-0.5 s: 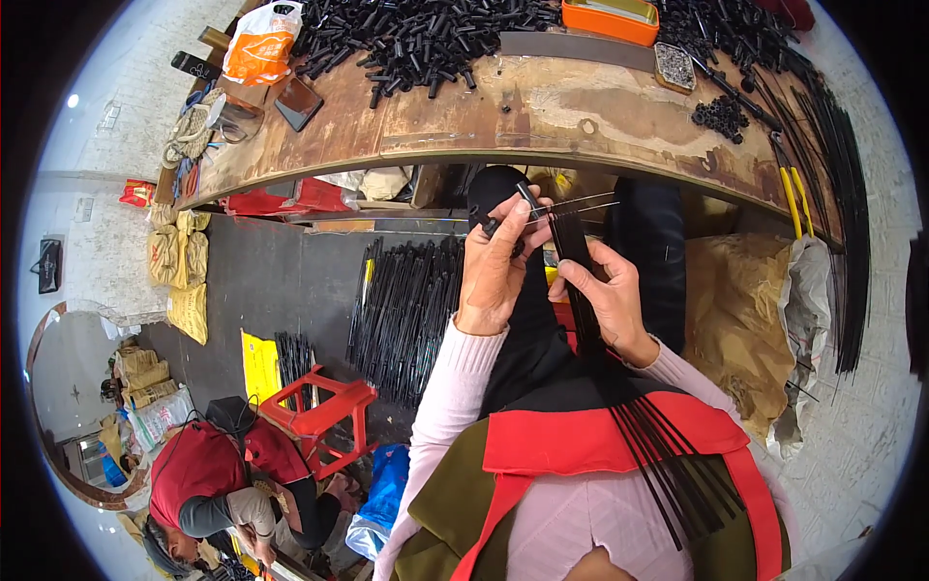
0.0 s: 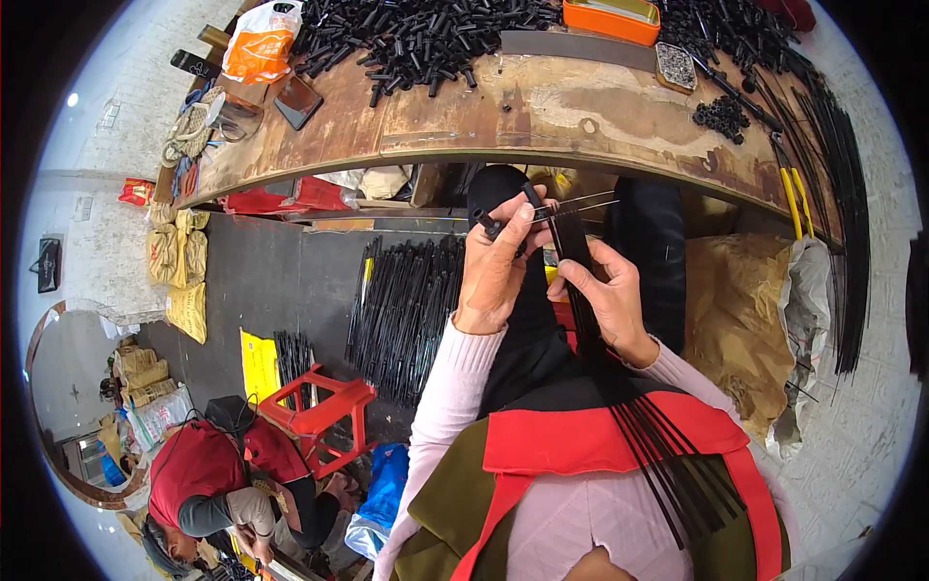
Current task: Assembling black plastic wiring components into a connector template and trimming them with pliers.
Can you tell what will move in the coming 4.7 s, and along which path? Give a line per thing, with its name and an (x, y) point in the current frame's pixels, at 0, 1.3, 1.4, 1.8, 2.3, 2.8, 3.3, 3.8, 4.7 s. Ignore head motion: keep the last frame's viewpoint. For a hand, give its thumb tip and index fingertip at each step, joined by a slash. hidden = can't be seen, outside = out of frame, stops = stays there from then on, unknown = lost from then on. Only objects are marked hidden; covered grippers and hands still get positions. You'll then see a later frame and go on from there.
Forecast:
black plastic tubular connector: (489, 225) (494, 238) (497, 237) (494, 240) (492, 157) (523, 163) (525, 169) (530, 170) (528, 177)
left hand: (524, 209)/(537, 194) (529, 224)/(539, 204) (528, 224)/(541, 207) (522, 226)/(540, 217) (531, 148)/(559, 147) (535, 185)/(535, 162) (538, 187)/(530, 172) (533, 191)/(524, 167) (534, 196)/(525, 172)
right hand: (562, 263)/(555, 254) (562, 257)/(553, 252) (563, 257)/(554, 251) (564, 254)/(551, 247) (561, 262)/(543, 242) (567, 260)/(549, 233) stops

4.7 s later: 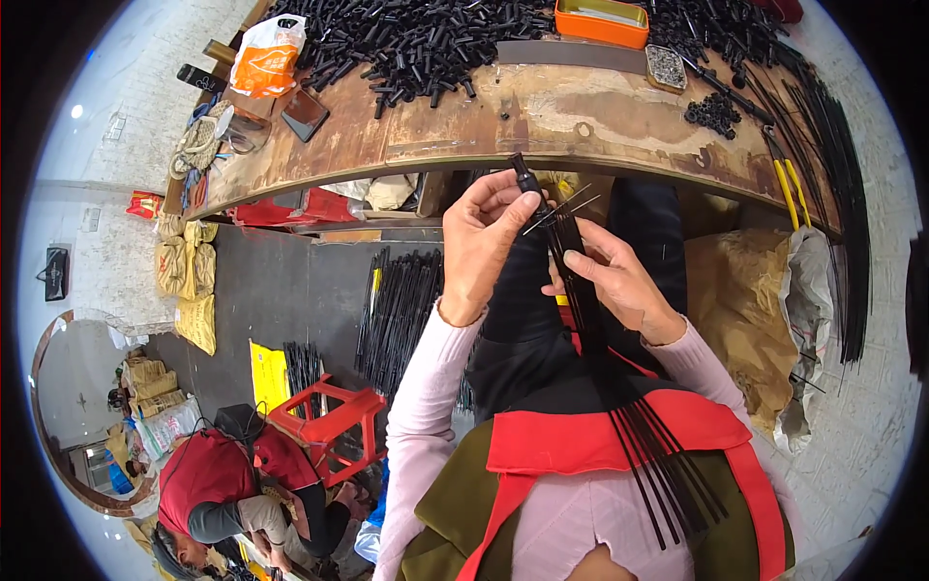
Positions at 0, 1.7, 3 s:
bundle of black ribs threaded on wire: (597, 356) (597, 355) (553, 253)
black plastic tubular connector: (527, 180) (527, 188) (497, 149)
left hand: (533, 197)/(524, 176) (536, 227)/(509, 168) (518, 203)/(516, 165)
right hand: (567, 258)/(546, 233) (562, 253)/(545, 234) (542, 222)/(535, 209)

